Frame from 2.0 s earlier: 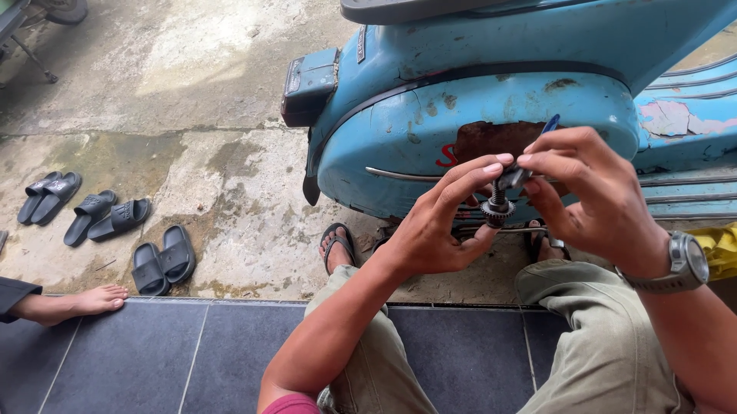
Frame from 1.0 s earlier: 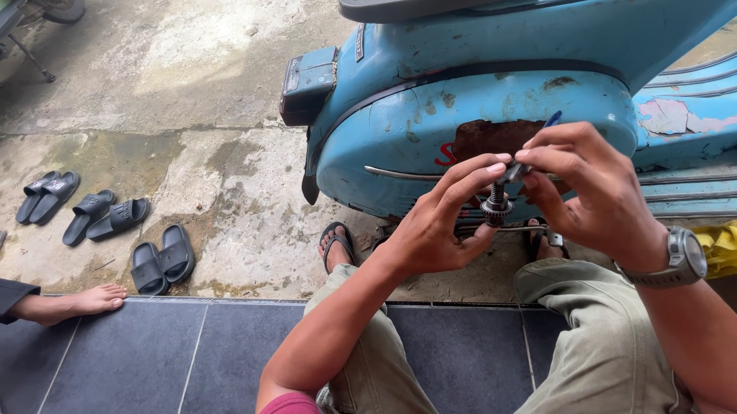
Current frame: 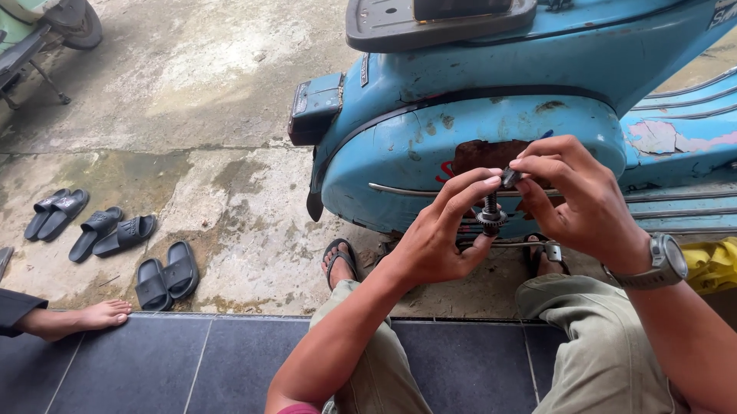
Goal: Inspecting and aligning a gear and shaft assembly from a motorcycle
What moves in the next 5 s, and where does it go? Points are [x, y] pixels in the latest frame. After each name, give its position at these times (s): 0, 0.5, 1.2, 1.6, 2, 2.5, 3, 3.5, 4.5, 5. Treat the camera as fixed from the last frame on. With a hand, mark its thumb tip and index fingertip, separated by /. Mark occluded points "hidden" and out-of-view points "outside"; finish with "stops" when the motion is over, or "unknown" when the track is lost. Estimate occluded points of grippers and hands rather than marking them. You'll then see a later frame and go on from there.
metal gear with threaded shaft: [491, 213] [492, 212] [482, 196] [482, 197] [480, 196] [477, 198] [478, 197] [476, 196] [475, 187] [479, 191]
small blue-handled brush: [521, 168] [520, 168] [516, 161] [519, 163] [512, 172] [516, 165] [511, 175] [518, 166] [516, 182] [518, 173]
left hand: [489, 231]/[496, 182] [487, 230]/[492, 178] [492, 217]/[476, 160] [485, 221]/[475, 159] [487, 220]/[472, 158] [480, 223]/[472, 156] [477, 216]/[478, 162] [484, 217]/[472, 159] [478, 209]/[474, 155] [477, 206]/[473, 160]
right hand: [523, 184]/[515, 166] [517, 202]/[511, 180] [514, 183]/[508, 165] [516, 185]/[509, 168] [508, 199]/[502, 179] [512, 188]/[503, 172] [506, 203]/[496, 187] [511, 193]/[504, 175] [525, 189]/[502, 164] [514, 194]/[494, 177]

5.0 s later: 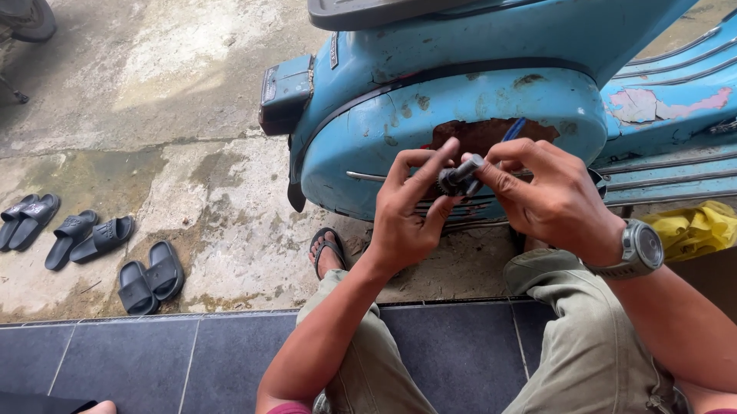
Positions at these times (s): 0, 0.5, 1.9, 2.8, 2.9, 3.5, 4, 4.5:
metal gear with threaded shaft: [457, 176] [461, 181] [463, 171] [449, 162] [448, 161] [439, 152] [451, 158] [446, 166]
small blue-handled brush: [496, 154] [499, 146] [516, 141] [508, 143] [503, 145] [490, 159] [491, 159] [500, 151]
left hand: [456, 191]/[448, 144] [453, 193]/[442, 157] [452, 185]/[455, 165] [442, 180]/[449, 160] [443, 179]/[449, 160] [435, 173]/[440, 145] [446, 176]/[438, 127] [446, 182]/[427, 129]
right hand: [493, 177]/[472, 160] [498, 172]/[472, 156] [506, 166]/[470, 153] [500, 166]/[480, 152] [496, 171]/[487, 162] [491, 166]/[478, 162] [504, 159]/[483, 156] [502, 162]/[499, 149]

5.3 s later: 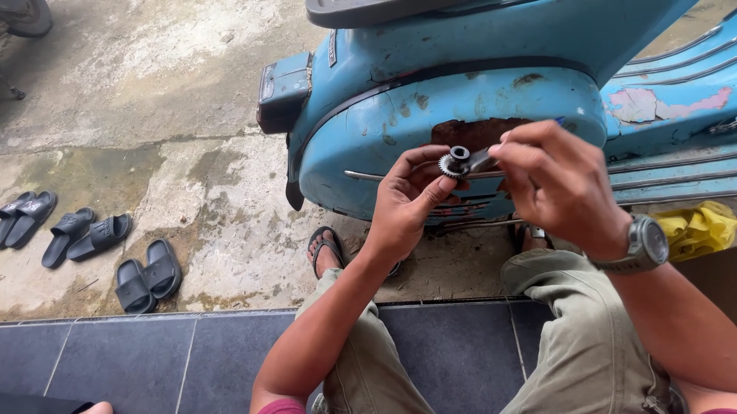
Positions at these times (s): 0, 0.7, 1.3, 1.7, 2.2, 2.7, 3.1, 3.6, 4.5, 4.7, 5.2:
metal gear with threaded shaft: [454, 163] [454, 167] [456, 170] [455, 173] [460, 179] [456, 179] [460, 182] [458, 181] [481, 164] stops
small blue-handled brush: [503, 148] [505, 153] [506, 153] [519, 144] [511, 148] [516, 139] [522, 132] [511, 145] [531, 164] [535, 166] [543, 164]
left hand: [449, 180]/[447, 153] [452, 185]/[459, 152] [456, 189]/[460, 151] [451, 187]/[459, 158] [454, 190]/[459, 163] [454, 193]/[456, 167] [455, 196]/[456, 169] [459, 196]/[454, 170] [456, 183]/[461, 158] [456, 184]/[459, 157] [451, 187]/[434, 157]
right hand: [501, 158]/[495, 151] [498, 168]/[484, 168] [503, 168]/[484, 172] [513, 157]/[492, 158] [511, 156]/[499, 154] [512, 157]/[497, 162] [511, 156]/[501, 162] [506, 166]/[493, 167] [491, 170]/[495, 150] [494, 174]/[500, 150] [501, 166]/[506, 152]

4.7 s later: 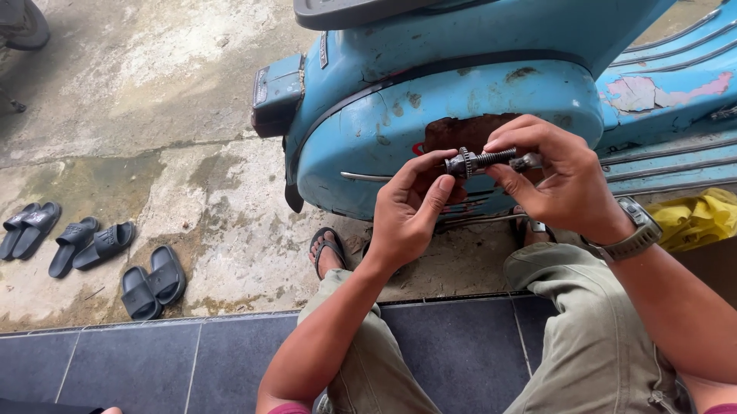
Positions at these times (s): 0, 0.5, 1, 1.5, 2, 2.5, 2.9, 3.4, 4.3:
metal gear with threaded shaft: [476, 161] [475, 160] [473, 160] [474, 167] [477, 176] [476, 180] [473, 183] [477, 178] [457, 170]
small blue-handled brush: [529, 162] [537, 160] [534, 159] [531, 168] [524, 181] [525, 184] [520, 187] [519, 193] [519, 171]
left hand: [449, 182]/[453, 154] [444, 186]/[426, 156] [446, 185]/[420, 153] [450, 182]/[450, 161] [458, 188]/[457, 163] [457, 187]/[458, 158] [456, 187]/[457, 171] [459, 187]/[464, 151] [448, 180]/[454, 148]
right hand: [488, 171]/[493, 147] [495, 163]/[499, 149] [493, 165]/[499, 152] [492, 174]/[492, 152] [480, 188]/[480, 163] [477, 188]/[472, 167] [469, 190]/[470, 175] [478, 185]/[476, 170] [490, 178]/[494, 150]

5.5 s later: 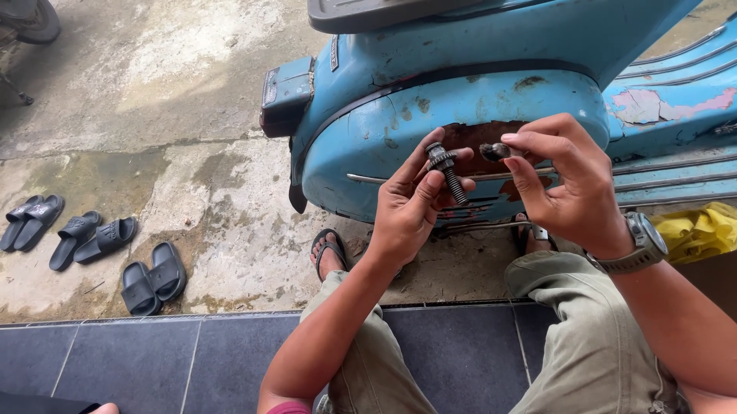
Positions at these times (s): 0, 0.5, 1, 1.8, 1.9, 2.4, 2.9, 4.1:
metal gear with threaded shaft: [446, 169] [450, 174] [453, 178] [469, 190] [469, 190] [470, 199] [477, 189] [486, 184]
small blue-handled brush: [507, 151] [498, 158] [489, 167] [492, 169] [488, 169] [486, 175] [495, 174] [536, 163]
left hand: [438, 176]/[439, 131] [437, 174]/[448, 143] [434, 182]/[447, 161] [448, 187]/[461, 171] [447, 185]/[459, 172] [449, 185]/[462, 175] [451, 182]/[461, 179] [461, 192]/[476, 181]
right hand: [511, 159]/[512, 141] [505, 168]/[502, 151] [493, 173]/[484, 157] [500, 177]/[490, 164] [499, 173]/[490, 161] [498, 178]/[488, 168] [476, 201]/[481, 180] [487, 194]/[519, 172]

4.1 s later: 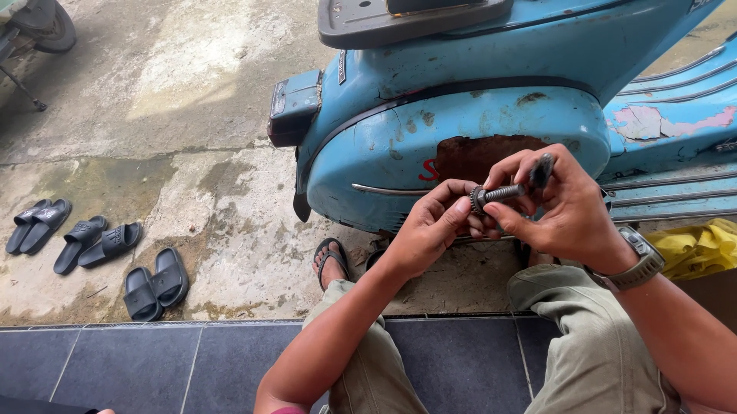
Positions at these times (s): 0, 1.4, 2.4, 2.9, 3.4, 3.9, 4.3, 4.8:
metal gear with threaded shaft: [491, 197] [489, 188] [488, 186] [487, 186] [486, 185] [491, 181] [500, 186] [485, 188]
left hand: [466, 204]/[481, 193] [483, 210]/[477, 183] [476, 205]/[473, 187] [478, 207]/[475, 191] [475, 203]/[482, 185] [478, 196]/[484, 175] [486, 196]/[493, 177] [471, 199]/[474, 185]
right hand: [492, 206]/[523, 185] [492, 199]/[516, 166] [489, 199]/[500, 168] [493, 195]/[503, 166] [491, 196]/[501, 150] [494, 195]/[506, 139] [498, 198]/[511, 144] [488, 199]/[499, 147]

